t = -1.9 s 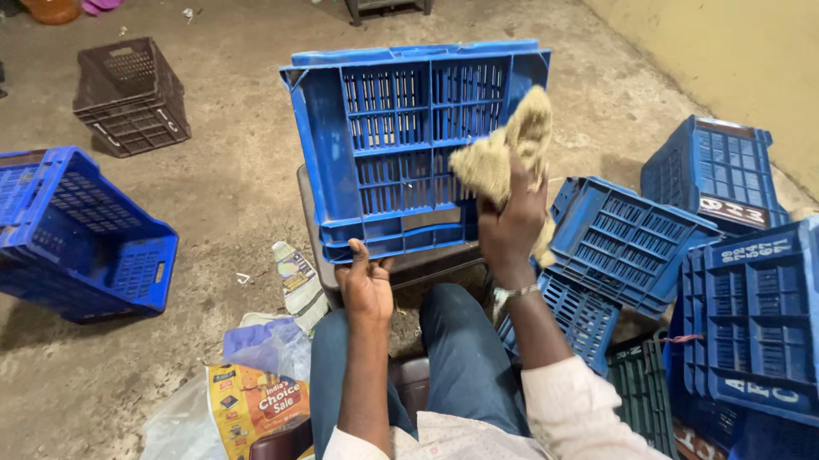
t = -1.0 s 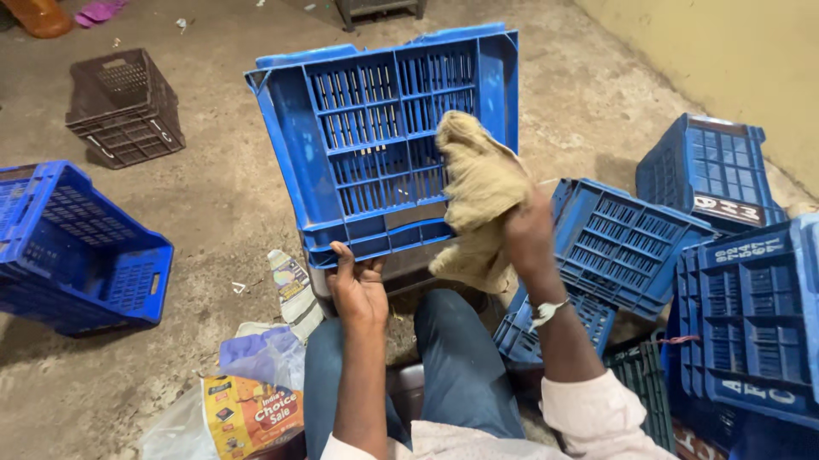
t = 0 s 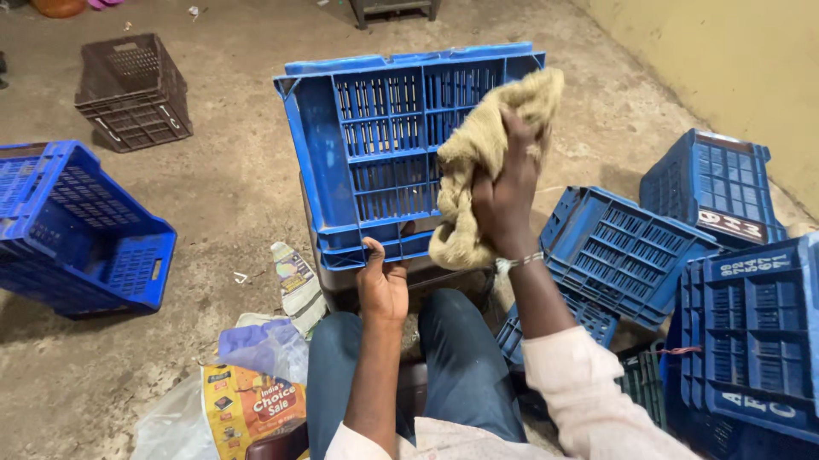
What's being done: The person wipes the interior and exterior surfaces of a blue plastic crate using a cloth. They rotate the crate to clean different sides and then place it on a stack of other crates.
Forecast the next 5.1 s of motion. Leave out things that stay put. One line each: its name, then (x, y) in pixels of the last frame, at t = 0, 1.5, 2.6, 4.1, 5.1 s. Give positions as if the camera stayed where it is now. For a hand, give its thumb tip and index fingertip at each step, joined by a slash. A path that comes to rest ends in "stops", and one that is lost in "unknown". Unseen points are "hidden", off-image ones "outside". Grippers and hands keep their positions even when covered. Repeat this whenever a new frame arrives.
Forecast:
blue plastic crate: (416, 151) (416, 151) (432, 144) (420, 145) (423, 153)
beige cloth: (489, 153) (513, 137) (502, 218) (524, 228) (502, 207)
left hand: (372, 242)/(376, 228) (374, 244)/(382, 233) (354, 255)/(392, 212) (309, 256)/(372, 202) (315, 266)/(373, 213)
right hand: (485, 165)/(504, 111) (518, 163)/(541, 94) (478, 240)/(505, 196) (504, 238)/(532, 214) (523, 201)/(518, 180)

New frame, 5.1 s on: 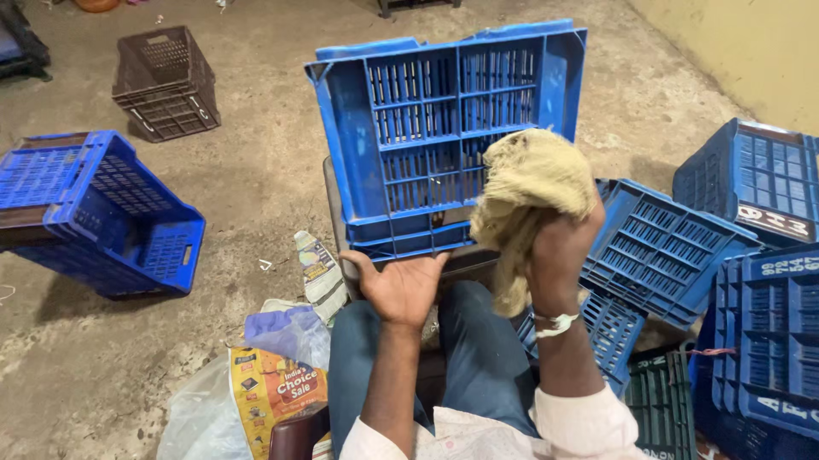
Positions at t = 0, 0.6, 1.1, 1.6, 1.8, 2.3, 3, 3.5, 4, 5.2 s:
beige cloth: (531, 194) (440, 106) (369, 104) (524, 93) (555, 96) (418, 111) (472, 110) (469, 106) (467, 100) (398, 103)
left hand: (341, 250)/(398, 198) (344, 262)/(401, 216) (346, 261)/(402, 213) (339, 259)/(395, 211) (337, 259)/(393, 209) (342, 261)/(399, 214) (341, 261)/(392, 210) (339, 256)/(391, 208) (338, 254)/(391, 203) (346, 253)/(397, 210)
right hand: (553, 188)/(549, 166) (439, 94)/(468, 51) (347, 113)/(333, 49) (564, 73)/(570, 7) (568, 88)/(601, 18) (387, 142)/(393, 83) (469, 131)/(479, 66) (461, 123)/(473, 64) (463, 124)/(471, 54) (377, 113)/(404, 98)

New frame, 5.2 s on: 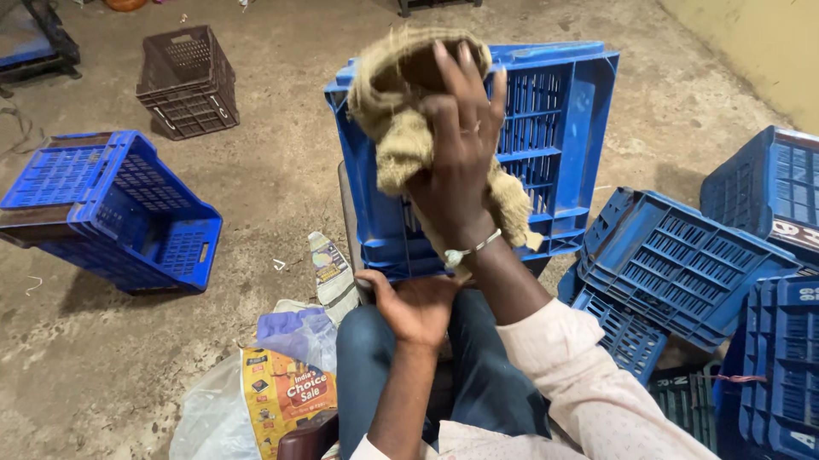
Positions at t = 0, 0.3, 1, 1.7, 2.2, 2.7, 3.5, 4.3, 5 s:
beige cloth: (416, 121) (413, 135) (417, 155) (421, 125) (413, 134) (438, 173) (428, 198) (433, 258) (541, 89)
left hand: (358, 269)/(412, 226) (357, 267)/(402, 225) (362, 269)/(406, 231) (368, 264)/(424, 235) (363, 263)/(410, 250) (366, 269)/(426, 233) (361, 273)/(402, 235) (458, 276)/(420, 243) (354, 269)/(415, 218)
right hand: (394, 131)/(423, 117) (401, 195)/(374, 131) (397, 201)/(388, 161) (383, 166)/(364, 99) (366, 173)/(358, 106) (402, 209)/(407, 172) (395, 265)/(389, 210) (398, 298)/(396, 265) (524, 75)/(546, 23)

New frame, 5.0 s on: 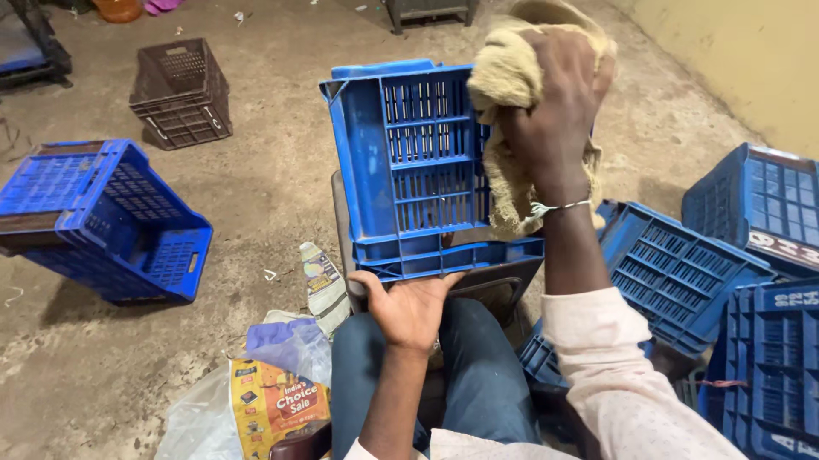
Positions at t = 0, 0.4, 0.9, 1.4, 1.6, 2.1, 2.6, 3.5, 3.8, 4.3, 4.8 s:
blue plastic crate: (463, 164) (473, 168) (463, 148) (462, 146) (463, 140) (461, 142) (464, 133) (471, 135) (467, 134) (471, 137) (475, 143)
beige cloth: (527, 102) (574, 114) (553, 229) (580, 121) (568, 187) (455, 238) (459, 226) (400, 203) (517, 205) (467, 203) (464, 202)
left hand: (349, 272)/(409, 223) (369, 265)/(427, 217) (351, 262)/(410, 210) (353, 261)/(413, 209) (353, 258)/(409, 205) (354, 264)/(418, 231) (353, 263)/(413, 215) (376, 264)/(406, 228) (345, 253)/(403, 205) (348, 256)/(413, 213) (359, 265)/(420, 228)
right hand: (511, 89)/(531, 42) (591, 83)/(644, 38) (514, 253)/(542, 222) (555, 140)/(564, 128) (536, 216)/(548, 194) (421, 301)/(424, 260) (422, 292)/(419, 244) (391, 260)/(379, 215) (575, 203)/(568, 174) (442, 246)/(471, 191) (409, 255)/(431, 194)

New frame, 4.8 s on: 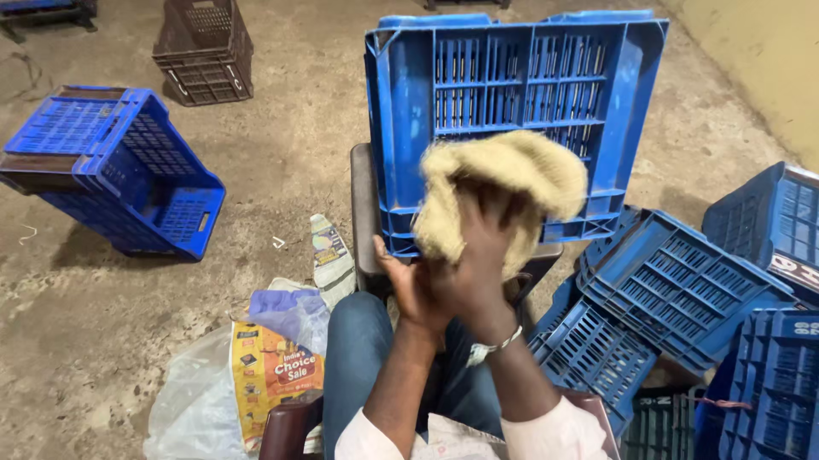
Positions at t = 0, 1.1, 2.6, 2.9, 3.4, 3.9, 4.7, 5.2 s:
blue plastic crate: (512, 128) (510, 130) (491, 135) (483, 133) (491, 132) (496, 133) (498, 139) (498, 142)
beige cloth: (496, 189) (468, 167) (630, 71) (597, 187) (605, 116) (581, 165) (485, 110) (610, 175)
left hand: (375, 242)/(442, 212) (380, 241)/(430, 206) (429, 229)/(439, 206) (423, 228)/(440, 204) (431, 235)/(447, 210) (438, 237)/(445, 215) (438, 245)/(450, 230) (438, 241)/(451, 215)
right hand: (432, 238)/(462, 177) (425, 249)/(438, 184) (675, 53)/(723, 6) (604, 218)/(610, 166) (595, 146)/(609, 66) (505, 194)/(597, 128) (503, 73)/(513, 21) (666, 146)/(683, 137)

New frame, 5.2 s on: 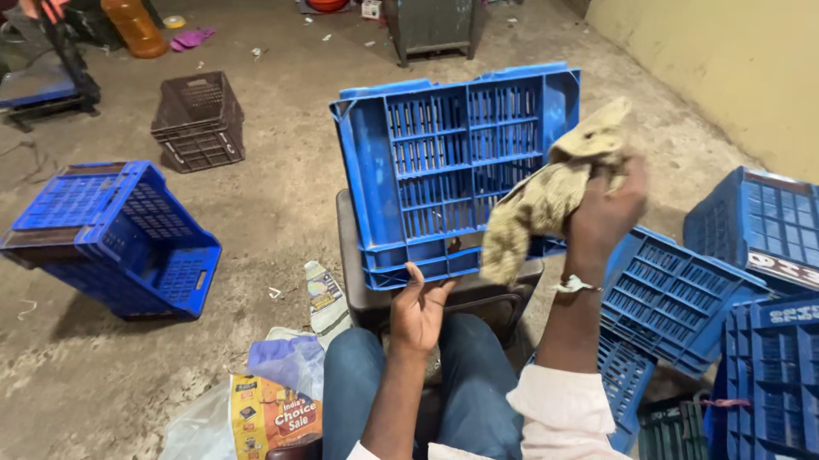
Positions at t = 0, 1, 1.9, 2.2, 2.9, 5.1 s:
blue plastic crate: (458, 172) (462, 205) (810, 192) (773, 180) hidden hidden
beige cloth: (553, 189) (476, 364) (781, 296) (628, 322) (453, 312) (438, 255)
left hand: (412, 264)/(423, 241) (350, 294)/(394, 252) (423, 269)/(434, 271) (276, 267)/(288, 271) (181, 250)/(187, 253) (134, 220)/(122, 216)
right hand: (593, 159)/(606, 150) (502, 301)/(486, 288) outside (662, 291)/(658, 289) (437, 279)/(445, 285) (423, 248)/(433, 258)

